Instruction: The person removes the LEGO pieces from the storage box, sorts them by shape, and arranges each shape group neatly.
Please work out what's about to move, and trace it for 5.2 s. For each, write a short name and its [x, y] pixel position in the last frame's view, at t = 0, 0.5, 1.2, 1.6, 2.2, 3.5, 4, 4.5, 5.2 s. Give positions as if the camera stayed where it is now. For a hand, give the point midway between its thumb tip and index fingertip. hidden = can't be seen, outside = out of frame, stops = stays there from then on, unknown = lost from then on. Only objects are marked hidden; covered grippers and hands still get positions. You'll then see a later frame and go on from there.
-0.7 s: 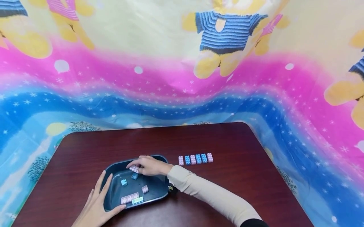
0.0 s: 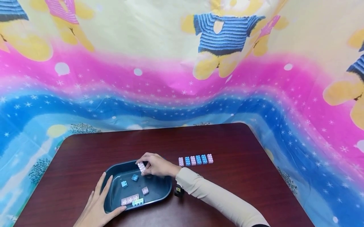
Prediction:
medium pink LEGO brick: [142, 167] [152, 163] [175, 153] [188, 152] [204, 155] [215, 157] stops
right hand: [140, 170] [150, 165] [174, 154] [188, 153] [204, 156] [215, 158] [216, 157] [214, 152] [181, 157]

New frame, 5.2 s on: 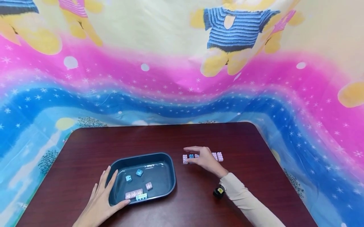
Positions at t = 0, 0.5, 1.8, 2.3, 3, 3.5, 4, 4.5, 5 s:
long pink LEGO brick: [134, 194] [134, 194] [134, 194] [133, 195] [130, 196] [129, 194] [129, 190] [131, 189] [132, 185]
right hand: [186, 155] [167, 162] [132, 191] [129, 196] [125, 199] [123, 195] [122, 187] [125, 184] [134, 183]

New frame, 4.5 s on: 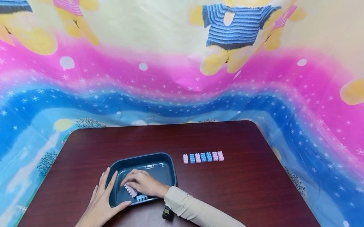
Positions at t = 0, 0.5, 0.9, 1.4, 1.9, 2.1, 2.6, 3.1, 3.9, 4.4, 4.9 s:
long pink LEGO brick: [131, 190] [132, 186] [139, 185] [150, 181] [164, 178] [168, 179] [182, 179] [190, 182] [192, 185] stops
right hand: [124, 185] [134, 184] [139, 184] [151, 181] [166, 179] [170, 179] [184, 179] [192, 182] [195, 185] stops

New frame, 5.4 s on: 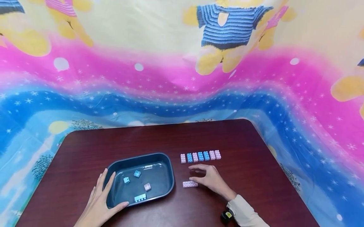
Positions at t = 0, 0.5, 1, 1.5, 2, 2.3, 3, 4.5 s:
right hand: [191, 174] [178, 168] [166, 167] [150, 167] [138, 172] [132, 176] [126, 178] [122, 183]

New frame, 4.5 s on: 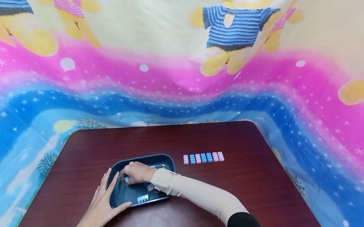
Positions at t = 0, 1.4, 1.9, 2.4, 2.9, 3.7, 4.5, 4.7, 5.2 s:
small square blue LEGO brick: [127, 179] [137, 173] [147, 172] [156, 172] [171, 165] [185, 169] [187, 172] stops
right hand: [125, 183] [135, 176] [145, 175] [155, 175] [170, 167] [184, 172] [187, 175] [186, 175] [186, 169]

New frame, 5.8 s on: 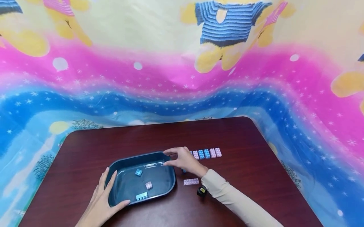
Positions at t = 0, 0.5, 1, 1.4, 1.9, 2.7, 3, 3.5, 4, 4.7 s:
small square pink LEGO brick: [149, 185] [149, 185] [149, 185] [149, 185] [149, 185] [148, 182] [149, 181] [150, 182] [155, 180] [166, 170]
right hand: [165, 159] [154, 167] [148, 182] [146, 188] [147, 188] [146, 185] [146, 183] [147, 184] [154, 182] [164, 172]

